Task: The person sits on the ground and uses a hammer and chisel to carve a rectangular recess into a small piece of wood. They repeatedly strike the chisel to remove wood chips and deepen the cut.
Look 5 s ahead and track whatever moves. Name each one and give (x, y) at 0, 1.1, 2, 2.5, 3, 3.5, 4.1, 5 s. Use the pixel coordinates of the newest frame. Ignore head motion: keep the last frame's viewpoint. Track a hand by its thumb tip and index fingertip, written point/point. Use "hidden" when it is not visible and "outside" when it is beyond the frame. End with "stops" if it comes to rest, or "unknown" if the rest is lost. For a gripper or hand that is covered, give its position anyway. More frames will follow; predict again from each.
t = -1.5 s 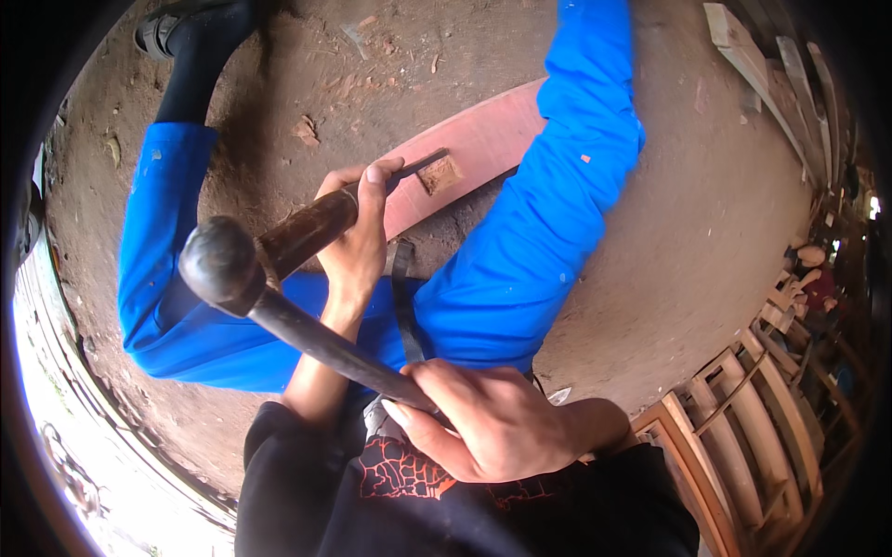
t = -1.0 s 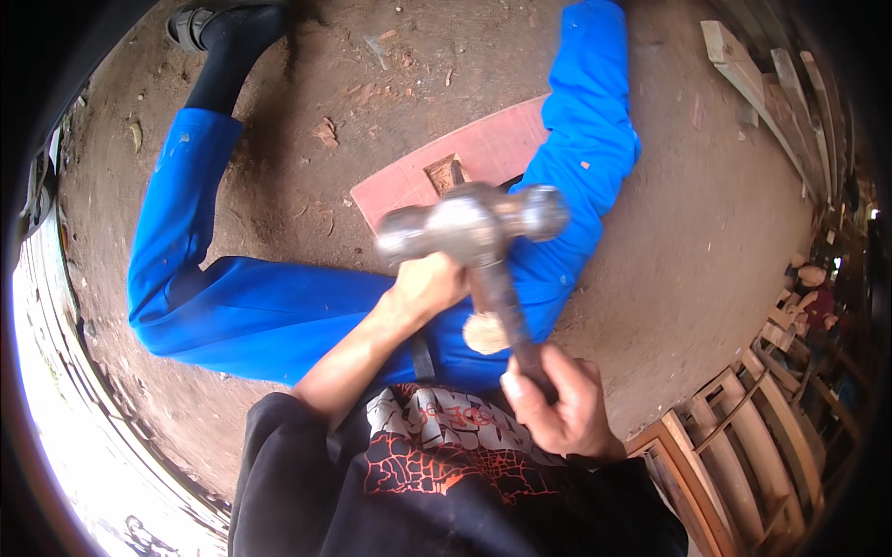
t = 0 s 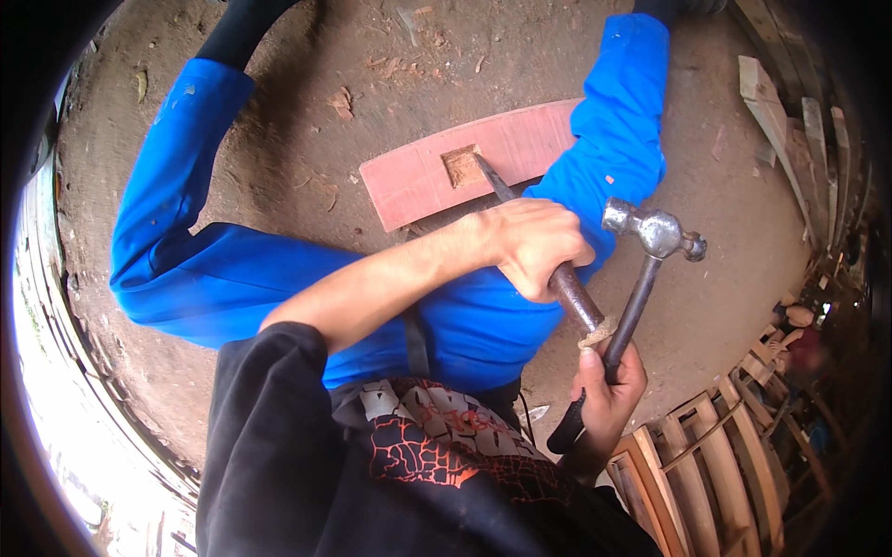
ball-peen hammer: (637, 301) (514, 305) (500, 287) (562, 280) (551, 281) (558, 294) (544, 282) (541, 283)
wooden-handled chisel: (552, 262) (487, 268) (472, 277) (518, 275) (523, 269) (492, 269) stops
left hand: (551, 289)/(549, 265) (498, 263)/(506, 231) (479, 281)/(501, 232) (503, 251)/(512, 213) (505, 204)/(489, 192) (497, 206)/(474, 184) stops
right hand: (584, 350)/(592, 355) (474, 376)/(487, 358) (473, 400)/(491, 351) (523, 369)/(522, 321) (541, 362)/(521, 335) (516, 352)/(530, 344) (496, 345)/(521, 332) (486, 351)/(521, 333)

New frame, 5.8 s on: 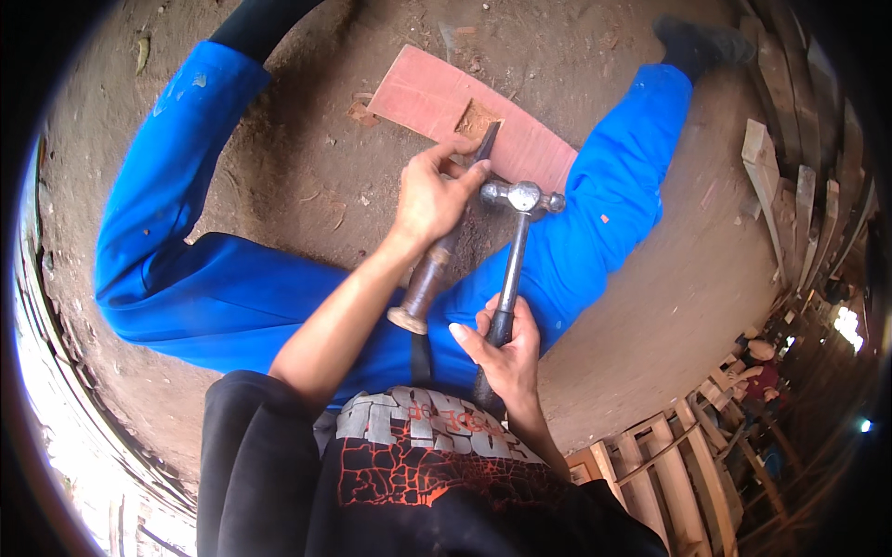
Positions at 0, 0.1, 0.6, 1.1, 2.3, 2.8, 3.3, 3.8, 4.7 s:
ball-peen hammer: (513, 272) (523, 272) (583, 276) (563, 239) (557, 243) (561, 241) (560, 240) (560, 237) (550, 240)
wooden-handled chisel: (443, 240) (426, 232) (552, 277) (531, 232) (529, 229) (531, 228) (531, 225) (529, 228) (522, 227)
left hand: (482, 171)/(471, 151) (471, 166)/(461, 146) (559, 189)/(527, 152) outside outside outside/(598, 540) outside/(562, 545) (573, 532)/(551, 515) (577, 495)/(589, 469)
right hand: (456, 327)/(487, 313) (467, 322)/(493, 315) (560, 352)/(544, 304) (515, 283)/(537, 264) (511, 273)/(526, 252) (517, 273)/(527, 253) (519, 274)/(529, 251) (518, 277)/(530, 254) (507, 277)/(522, 245)

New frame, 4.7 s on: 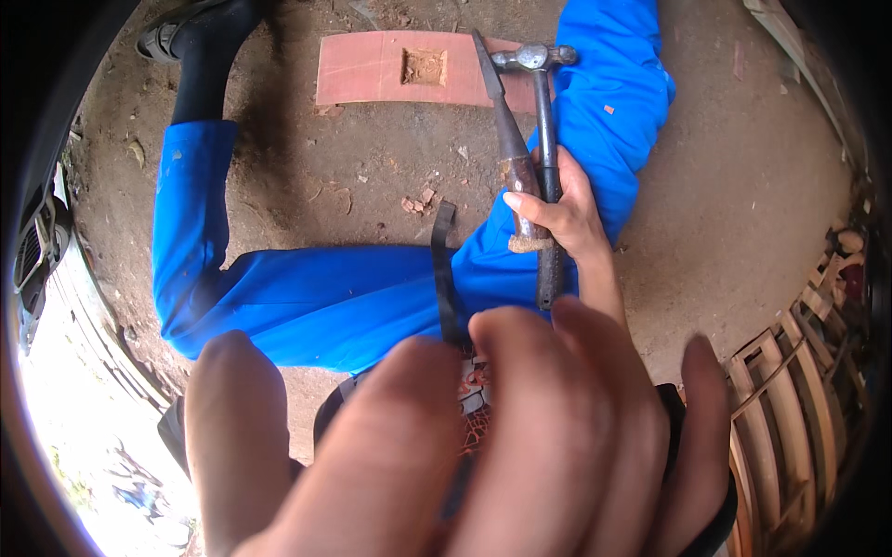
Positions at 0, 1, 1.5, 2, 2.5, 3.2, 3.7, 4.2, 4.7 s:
ball-peen hammer: (548, 146) (551, 143) (551, 144) (554, 150) (554, 137) (564, 131) (558, 135) (551, 141) (555, 249)
wooden-handled chisel: (511, 143) (514, 147) (518, 146) (520, 150) (522, 143) (558, 142) (541, 134) (522, 125) (529, 197)
left hand: (582, 458)/(590, 422) (475, 112)/(503, 85) (414, 82)/(382, 22) (412, 119)/(373, 50) (294, 515)/(627, 501) (283, 520)/outside (214, 498)/outside (371, 509)/(370, 494) (503, 184)/(524, 112)
right hand: (510, 200)/(524, 162) (513, 204)/(526, 165) (517, 199)/(530, 167) (528, 206)/(535, 174) (533, 194)/(535, 166) (571, 155)/(561, 139) (587, 148)/(582, 133) (546, 172)/(534, 154) (540, 257)/(524, 234)

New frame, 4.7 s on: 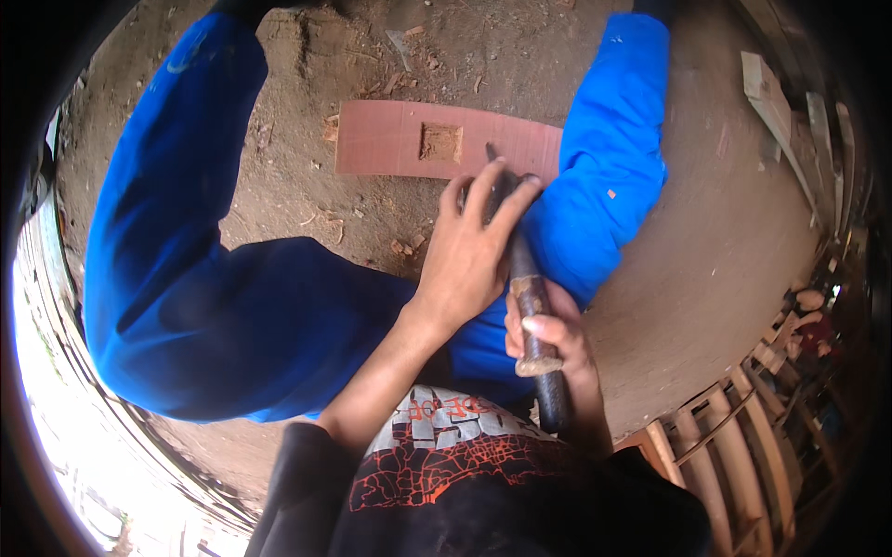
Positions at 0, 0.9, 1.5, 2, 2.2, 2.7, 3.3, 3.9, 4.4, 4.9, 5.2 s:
ball-peen hammer: (541, 313) (604, 269) (639, 209) (598, 163) (590, 152) (620, 200) (609, 230) (589, 200) (609, 205) (612, 223) (596, 230)
wooden-handled chisel: (524, 265) (538, 244) (576, 203) (545, 186) (561, 197) (592, 219) (589, 238) (577, 226) (597, 233) (591, 233) (573, 241)
left hand: (501, 248)/(536, 188) (572, 228)/(561, 207) (624, 206)/(593, 190) (585, 158)/(558, 171) (604, 177)/(573, 188) (606, 232)/(597, 209) outside (493, 514)/(491, 491) (460, 452)/(384, 401) (515, 286)/(488, 294) (542, 262)/(530, 193)
right hand: (529, 321)/(512, 295) (595, 340)/(590, 285) (664, 276)/(625, 252) (602, 253)/(593, 215) (568, 272)/(579, 216) (699, 287)/(610, 250) (652, 328)/(598, 257) (669, 306)/(588, 232) (682, 328)/(606, 243) (631, 328)/(598, 248) (601, 348)/(583, 265)

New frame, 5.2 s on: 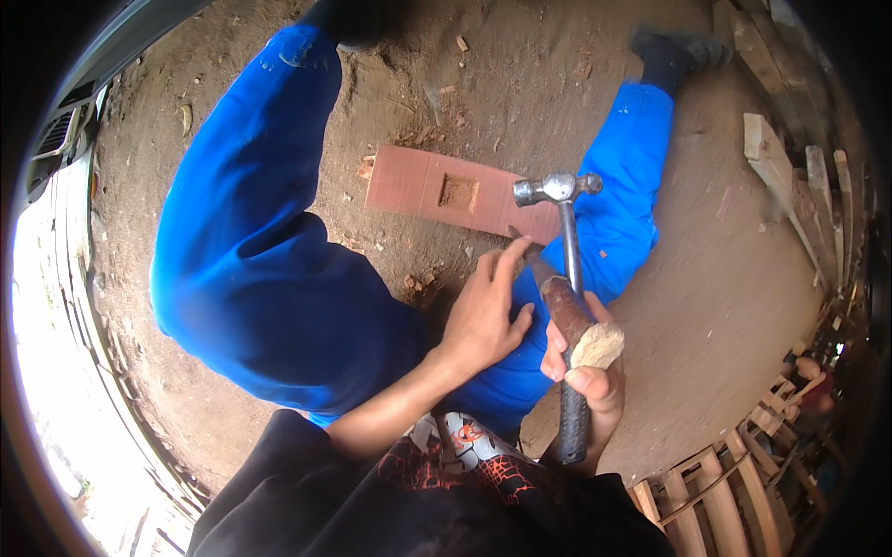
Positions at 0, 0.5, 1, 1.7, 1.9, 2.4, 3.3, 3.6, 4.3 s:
ball-peen hammer: (573, 274) (569, 276) (568, 270) (572, 264) (588, 282) (608, 306) (580, 319) (588, 339) (603, 308)
wooden-handled chisel: (552, 283) (546, 274) (533, 270) (529, 270) (546, 278) (567, 297) (535, 318) (546, 335) (555, 302)
reddish wooden board with a square recess: (484, 199) (484, 199) (484, 199) (484, 199) (481, 200) (499, 194) (516, 152) (526, 167) (523, 173)
left hand: (528, 304)/(522, 242) (540, 257)/(547, 240) (533, 255)/(531, 233) (481, 231)/(474, 175) (441, 216)/(447, 159) (456, 247)/(423, 186) (498, 229)/(446, 181) (488, 252)/(467, 192) (575, 318)/(564, 305)
right hand: (569, 375)/(562, 306) (577, 365)/(559, 314) (569, 346)/(559, 282) (591, 337)/(559, 287) (599, 346)/(574, 300) (613, 376)/(589, 314) (572, 404)/(562, 339) (569, 413)/(565, 356) (573, 378)/(584, 319)

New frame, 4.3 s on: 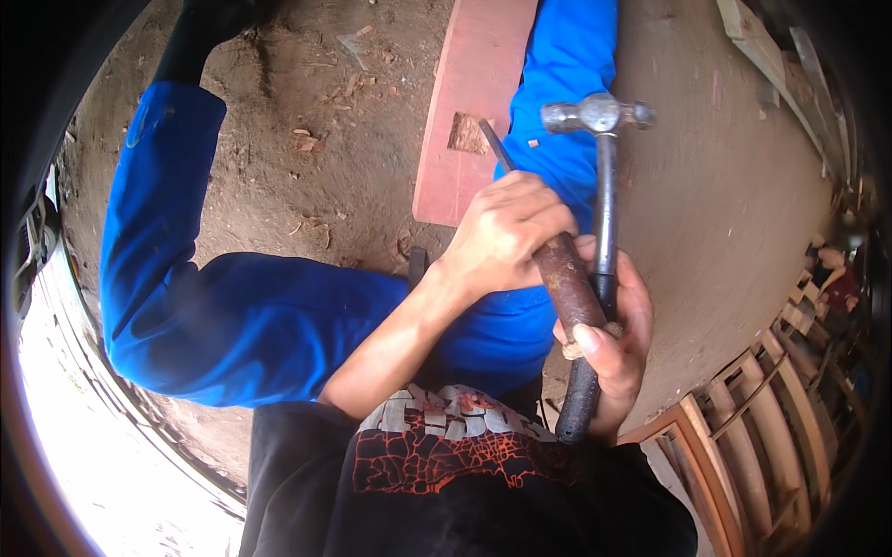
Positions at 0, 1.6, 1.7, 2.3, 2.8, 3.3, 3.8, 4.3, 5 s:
ball-peen hammer: (606, 230) (614, 175) (612, 174) (601, 171) (591, 177) (592, 174) (586, 172) (588, 173) (580, 176)
wooden-handled chisel: (545, 233) (558, 201) (556, 202) (547, 201) (541, 202) (542, 204) (537, 199) (537, 204) (529, 203)
left hand: (576, 246)/(558, 233) (590, 176)/(564, 191) (587, 175)/(561, 192) (583, 172)/(552, 192) (577, 173)/(549, 192) (581, 175)/(551, 195) (577, 167)/(549, 190) (576, 169)/(547, 194) (568, 168)/(543, 191)
right hand: (583, 328)/(586, 246) (580, 291)/(599, 218) (575, 292)/(596, 217) (558, 300)/(586, 216) (548, 299)/(579, 215) (555, 298)/(578, 218) (546, 290)/(571, 208) (545, 297)/(571, 215) (527, 317)/(566, 218)

